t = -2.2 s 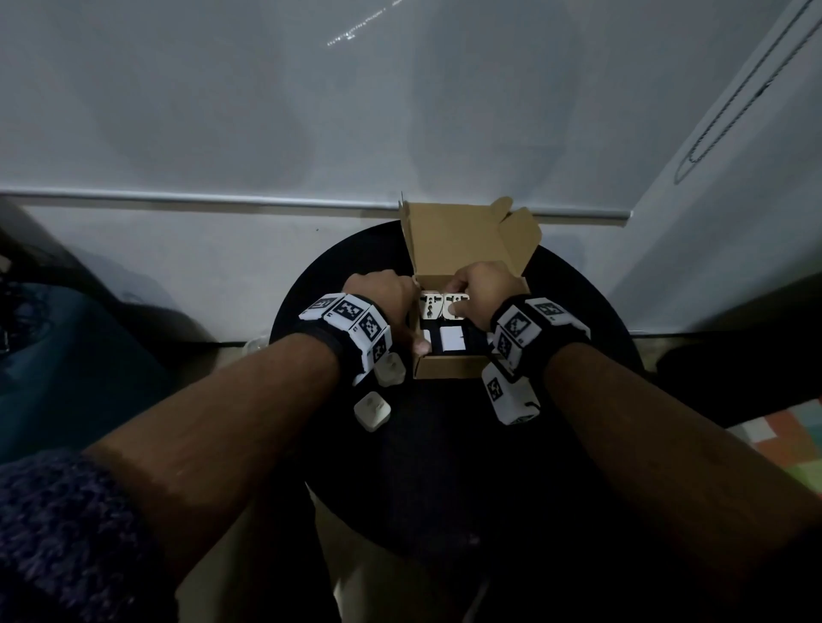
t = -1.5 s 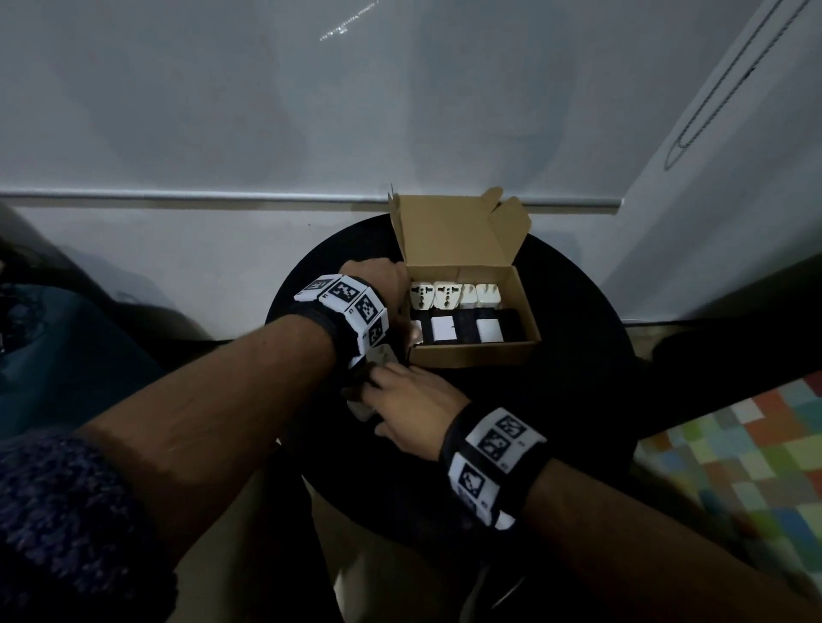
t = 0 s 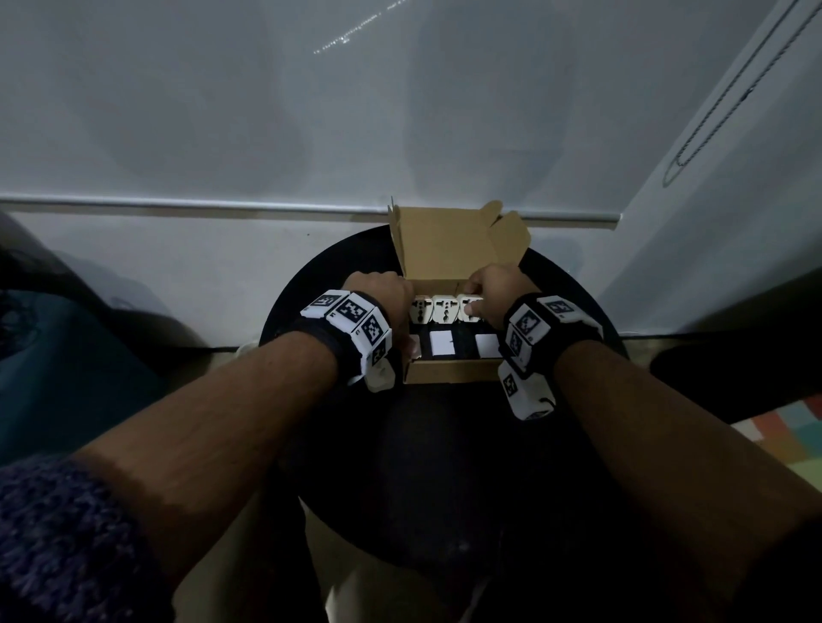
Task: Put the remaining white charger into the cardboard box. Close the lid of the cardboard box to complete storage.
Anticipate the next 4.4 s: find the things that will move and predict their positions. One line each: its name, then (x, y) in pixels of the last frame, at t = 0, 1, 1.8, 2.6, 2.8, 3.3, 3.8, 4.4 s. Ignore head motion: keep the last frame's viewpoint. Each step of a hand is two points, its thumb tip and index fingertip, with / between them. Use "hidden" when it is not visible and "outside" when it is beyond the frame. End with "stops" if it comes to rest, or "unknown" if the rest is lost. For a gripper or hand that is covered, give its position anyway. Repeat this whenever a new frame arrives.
cardboard storage box: (460, 321) (460, 321) (460, 321) (463, 314) (463, 314) (466, 300) (477, 298) (479, 333)
white plug adapter charger: (380, 375) hidden (495, 304) stops
left hand: (415, 346)/(399, 299) (413, 343)/(395, 302) (414, 346)/(396, 299) (405, 259)/(378, 253) (397, 222)/(379, 233) (422, 202)/(412, 241) (439, 285)/(435, 228) (440, 344)/(423, 297)
right hand: (466, 304)/(472, 292) (385, 401)/(375, 389) (486, 295)/(506, 289) (533, 233)/(534, 246) (527, 225)/(535, 263) (514, 224)/(522, 243) (513, 273)/(531, 251) (526, 341)/(528, 279)

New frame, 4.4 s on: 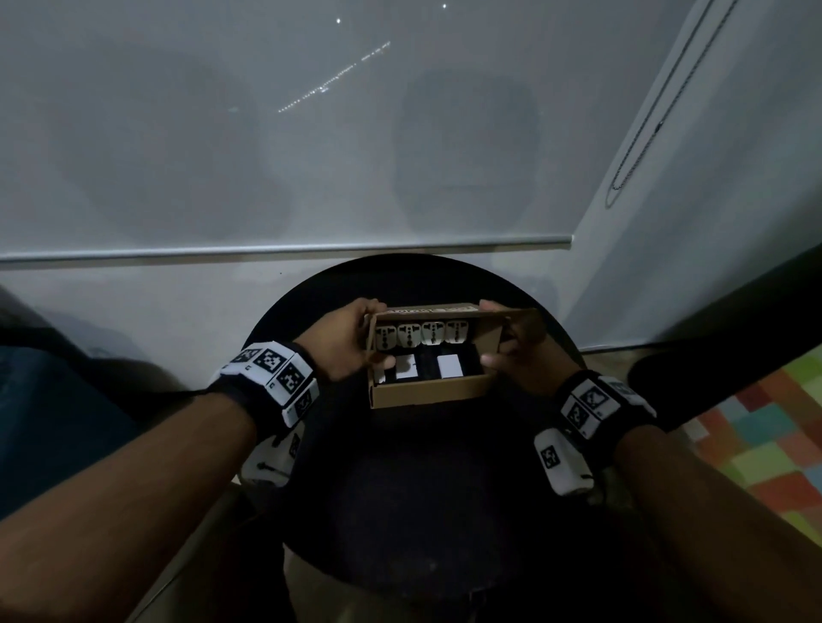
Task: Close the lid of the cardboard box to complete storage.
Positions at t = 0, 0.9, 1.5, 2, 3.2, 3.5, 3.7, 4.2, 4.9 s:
cardboard storage box: (437, 355) (437, 358) (432, 370) stops
left hand: (398, 367)/(383, 325) (361, 428)/(389, 325) (377, 453)/(396, 348) (389, 394)/(389, 347) (388, 444)/(388, 360) (394, 451)/(381, 366) (380, 454)/(382, 365) (409, 434)/(378, 372) (389, 430)/(382, 371)
right hand: (482, 359)/(479, 301) (498, 396)/(475, 335) (505, 415)/(471, 360) (481, 368)/(478, 366) (487, 391)/(474, 358) (469, 410)/(472, 359) (474, 418)/(472, 357) (474, 416)/(473, 365) (472, 403)/(485, 353)

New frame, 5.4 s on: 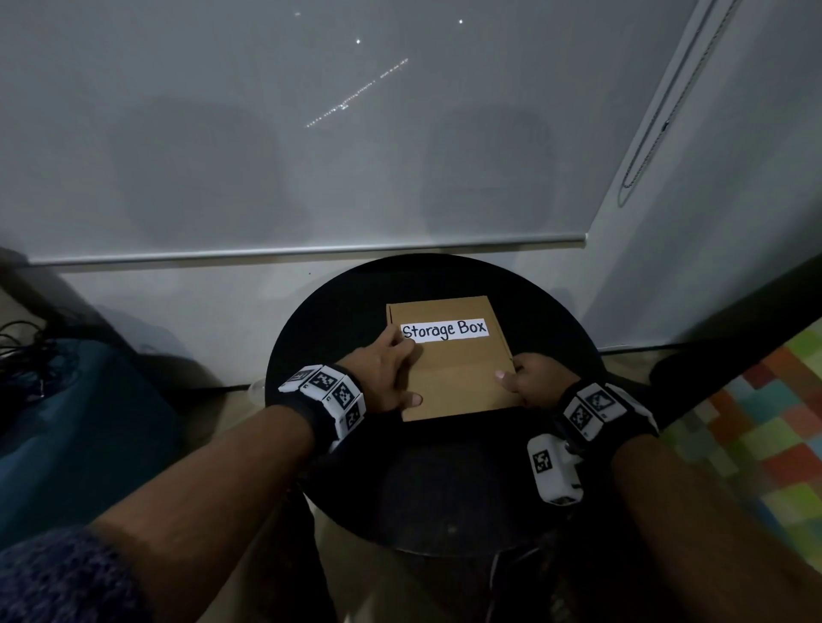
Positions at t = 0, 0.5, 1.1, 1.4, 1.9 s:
cardboard storage box: (451, 357) (450, 357) (447, 350) (446, 345) (440, 342)
left hand: (420, 400)/(411, 356) (412, 405)/(409, 358) (405, 402)/(408, 343) (407, 393)/(411, 345) (403, 385)/(403, 345)
right hand: (495, 370)/(501, 372) (493, 381)/(508, 356) (498, 385)/(488, 336) stops

